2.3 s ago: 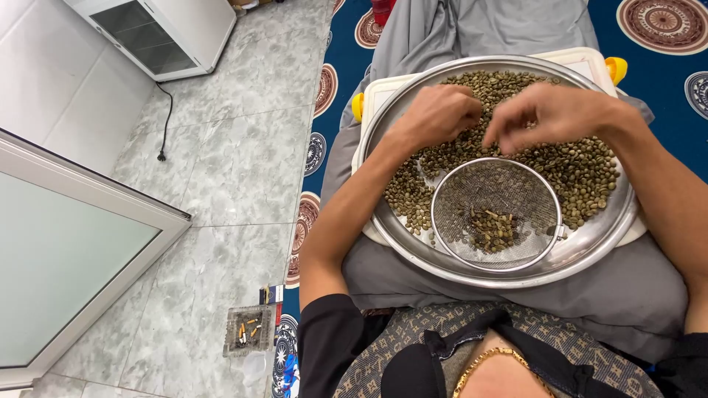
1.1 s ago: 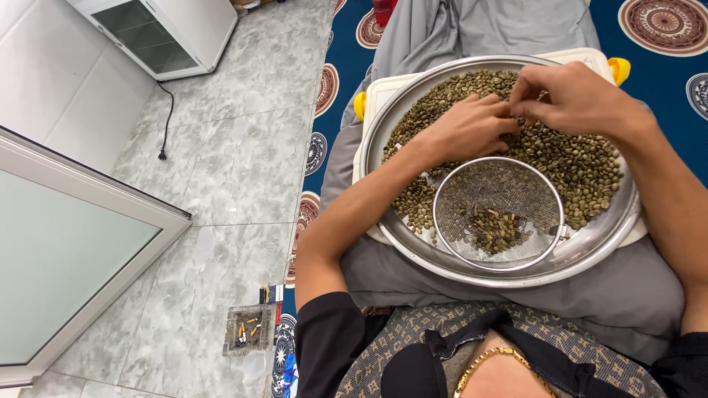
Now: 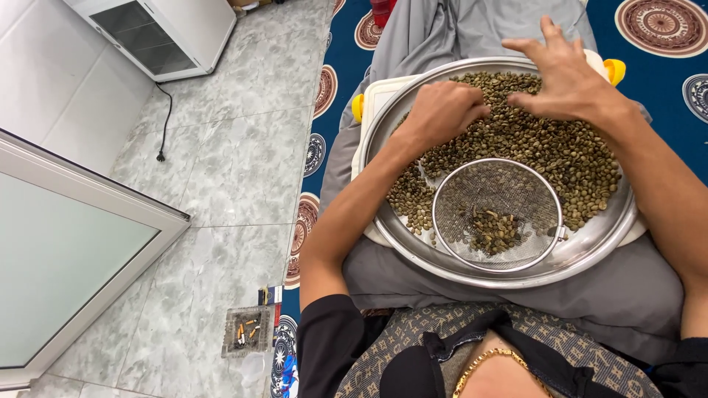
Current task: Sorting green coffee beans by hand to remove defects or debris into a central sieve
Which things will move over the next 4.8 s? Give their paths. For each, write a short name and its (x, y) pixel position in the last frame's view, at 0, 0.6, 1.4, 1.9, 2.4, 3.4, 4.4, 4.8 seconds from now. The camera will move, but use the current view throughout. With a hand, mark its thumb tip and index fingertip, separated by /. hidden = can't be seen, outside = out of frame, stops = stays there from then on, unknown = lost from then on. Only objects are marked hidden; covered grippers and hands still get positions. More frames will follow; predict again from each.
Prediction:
left hand: (488, 109)/(473, 112) (478, 120)/(491, 40) (406, 101)/(412, 104) (451, 106)/(445, 106) (458, 105)/(457, 105) (459, 99)/(467, 97) (461, 135)/(462, 118) (468, 101)/(465, 101)
right hand: (513, 102)/(505, 39) (504, 117)/(504, 104) (490, 113)/(486, 110) (478, 111)/(478, 99) (487, 122)/(496, 116) (499, 108)/(495, 105) (476, 133)/(472, 104) (483, 113)/(491, 103)

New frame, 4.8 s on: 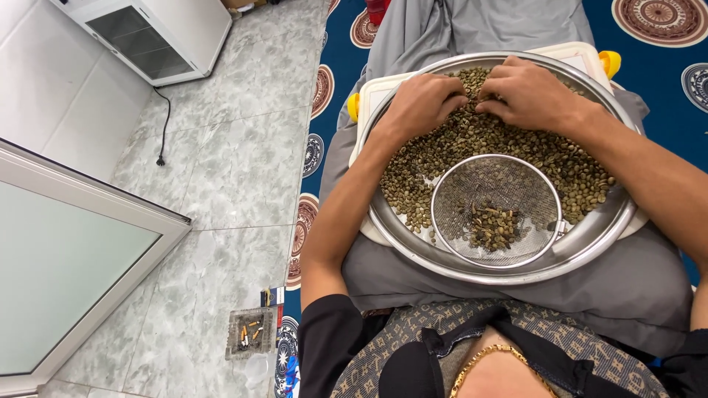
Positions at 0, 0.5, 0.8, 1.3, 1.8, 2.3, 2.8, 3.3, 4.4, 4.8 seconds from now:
defective coffee bean: hidden hidden hidden hidden hidden hidden (485, 101) (497, 149) hidden hidden
defective coffee bean: hidden hidden hidden hidden hidden hidden hidden hidden (489, 106) (501, 133)
left hand: (462, 99)/(459, 99) (454, 104)/(462, 99) (452, 106)/(456, 106) (452, 120)/(451, 118) (455, 118)/(451, 114) (455, 107)/(449, 106) (459, 98)/(453, 102) (464, 114)/(459, 96) (450, 105)/(460, 106) (453, 103)/(452, 105)
right hand: (479, 111)/(486, 100) (482, 108)/(479, 97) (476, 122)/(476, 113) (485, 110)/(486, 107) (482, 113)/(482, 113) (478, 110)/(485, 100) (492, 100)/(492, 97) (506, 153)/(494, 148) (501, 110)/(487, 102) (513, 136)/(506, 134)

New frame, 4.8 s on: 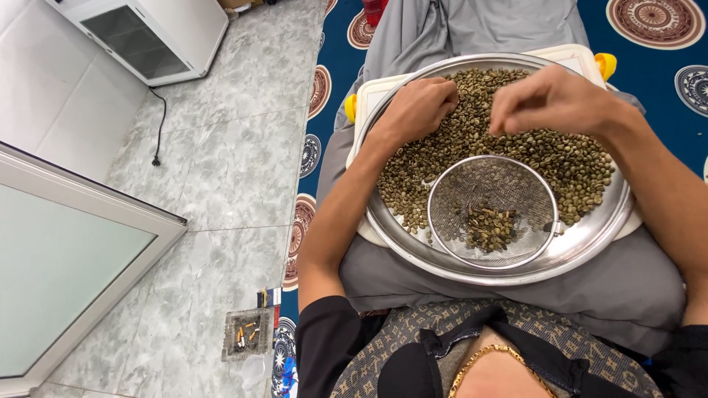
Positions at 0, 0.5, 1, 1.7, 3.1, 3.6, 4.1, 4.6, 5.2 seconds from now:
defective coffee bean: hidden hidden hidden hidden hidden (492, 108) (500, 168) hidden hidden
left hand: (449, 104)/(448, 105) (458, 123)/(458, 102) (452, 102)/(457, 104) (450, 135)/(450, 128) (477, 110)/(474, 111) (437, 140)/(440, 125) (449, 113)/(452, 114) (460, 94)/(460, 95) (428, 146)/(431, 118)
right hand: (508, 136)/(501, 134) (507, 118)/(510, 110) (507, 102)/(505, 91) (508, 99)/(498, 81) (496, 123)/(492, 107) (500, 107)/(503, 103) (514, 169)/(489, 165) (468, 137)/(467, 121) (493, 91)/(496, 91)

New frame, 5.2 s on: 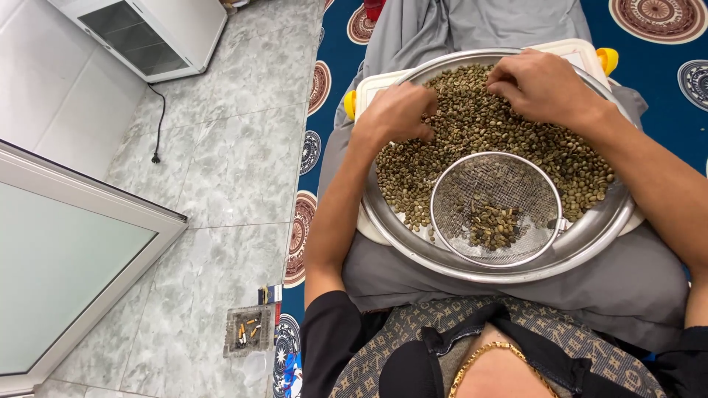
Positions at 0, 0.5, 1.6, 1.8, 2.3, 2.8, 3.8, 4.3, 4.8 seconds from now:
left hand: (428, 142)/(432, 113) (449, 103)/(449, 103) (485, 122)/(479, 95) (479, 121)/(472, 112) (469, 99)/(462, 97) (478, 89)/(480, 90) (427, 127)/(435, 122) (432, 98)/(441, 97) (452, 99)/(449, 103)
right hand: (494, 86)/(497, 85) (500, 128)/(493, 122) (513, 104)/(505, 97) (511, 100)/(507, 94) (496, 116)/(486, 109) (495, 108)/(495, 104) (488, 113)/(498, 101) (467, 120)/(463, 115) (476, 109)/(482, 102)

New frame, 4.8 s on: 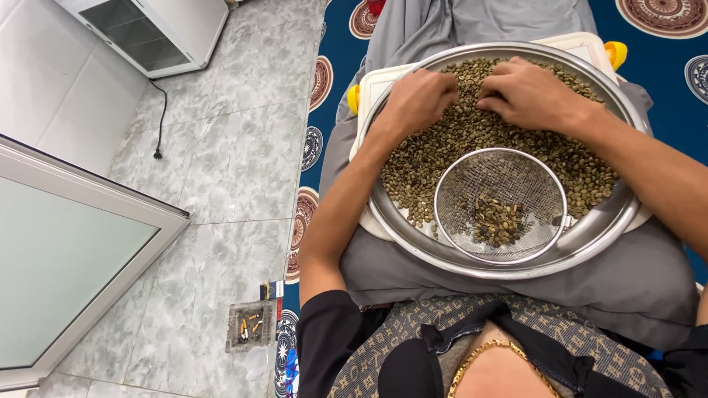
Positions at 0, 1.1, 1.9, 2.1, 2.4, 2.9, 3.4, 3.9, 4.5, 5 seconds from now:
left hand: (456, 94)/(452, 98) (459, 96)/(462, 91) (472, 102)/(468, 101) (469, 97)/(464, 95) (505, 130)/(510, 126) (469, 116)/(468, 111) (464, 98)/(465, 101) (468, 117)/(468, 112) (457, 99)/(460, 104) (442, 110)/(447, 115)
right hand: (480, 104)/(486, 97) (496, 87)/(506, 83) (489, 105)/(492, 105) (482, 112)/(484, 98) (500, 106)/(506, 99) (498, 98)/(493, 90) (494, 96)/(503, 89) (488, 109)/(491, 104) (498, 109)/(493, 104) (488, 127)/(490, 123)

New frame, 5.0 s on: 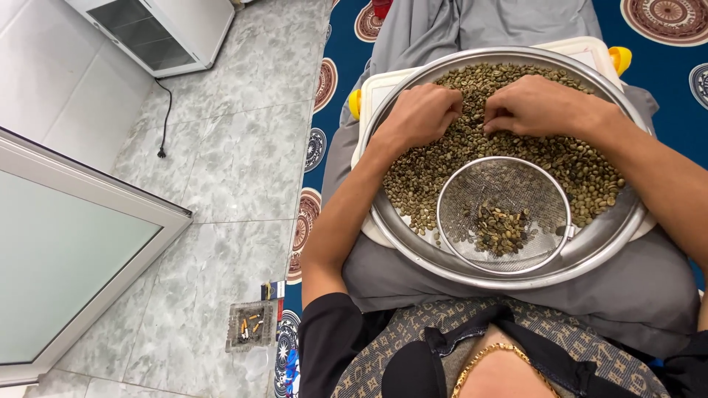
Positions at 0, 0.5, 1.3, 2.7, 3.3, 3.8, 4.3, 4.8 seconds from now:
left hand: (447, 112)/(452, 117) (445, 144)/(456, 143) (471, 111)/(463, 112) (452, 93)/(461, 94) (476, 123)/(474, 115) (468, 98)/(470, 101) (503, 107)/(496, 113) (490, 100)/(490, 97)
right hand: (493, 129)/(494, 125) (499, 127)/(506, 122) (511, 123)/(502, 115) (537, 172)/(512, 162) (506, 101)/(496, 98) (499, 82)/(495, 75) (506, 94)/(511, 92) (498, 107)/(502, 109)

